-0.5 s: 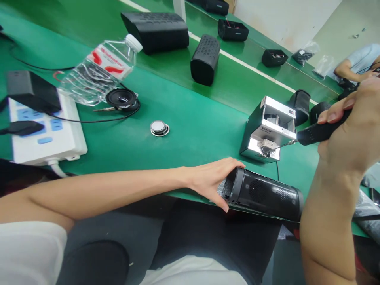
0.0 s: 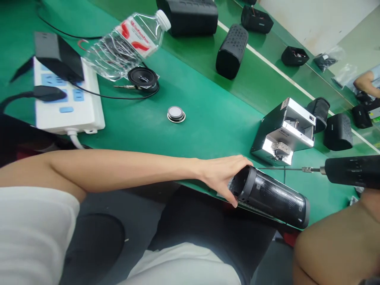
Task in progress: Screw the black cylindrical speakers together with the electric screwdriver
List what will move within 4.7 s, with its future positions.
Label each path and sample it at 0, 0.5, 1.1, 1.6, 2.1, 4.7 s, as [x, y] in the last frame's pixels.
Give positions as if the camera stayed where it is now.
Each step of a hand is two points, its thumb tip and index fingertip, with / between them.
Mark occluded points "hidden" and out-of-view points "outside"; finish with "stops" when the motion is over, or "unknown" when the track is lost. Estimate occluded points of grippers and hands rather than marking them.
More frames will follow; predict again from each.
black electric screwdriver: hidden outside [326, 139] [374, 132] outside outside
black cylindrical speaker with mesh grille: [270, 197] [261, 195] [261, 197] [262, 190] [270, 197] [253, 194]
left hand: [234, 210]/[254, 172] [231, 206]/[251, 171] [226, 198]/[243, 175] [234, 210]/[251, 170] [232, 208]/[256, 172] [228, 192]/[246, 169]

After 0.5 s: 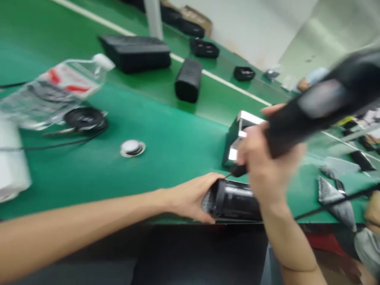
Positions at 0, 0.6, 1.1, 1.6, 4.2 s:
black electric screwdriver: [303, 117] [264, 141] [281, 132] [310, 139] [307, 133]
black cylindrical speaker with mesh grille: [240, 202] [242, 204] [241, 197] [248, 201] [233, 204]
left hand: [213, 224]/[227, 181] [208, 217]/[221, 188] [217, 228]/[227, 181] [214, 226]/[230, 181] [208, 210]/[222, 181]
right hand: [252, 125]/[267, 115] [234, 139]/[245, 144] [248, 131]/[262, 123] [322, 111]/[344, 102] [287, 137]/[284, 135]

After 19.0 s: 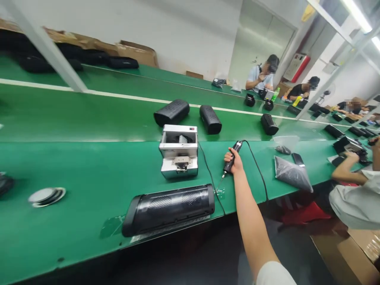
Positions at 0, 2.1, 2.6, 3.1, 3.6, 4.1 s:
black electric screwdriver: [232, 158] [230, 157] [245, 153] [208, 126] [182, 108] [195, 133]
right hand: [230, 146]/[225, 148] [229, 146]/[226, 150] [247, 136]/[242, 143] [193, 123]/[209, 106] [161, 110]/[177, 103] [183, 124]/[199, 106]

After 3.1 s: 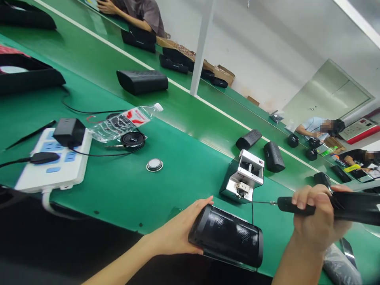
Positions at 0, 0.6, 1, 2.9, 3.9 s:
black electric screwdriver: [330, 206] [304, 173] [310, 201] [316, 194] [319, 217]
right hand: [312, 192]/[332, 187] [281, 163]/[294, 162] [301, 187]/[321, 180] [309, 183]/[332, 182] [316, 201]/[338, 192]

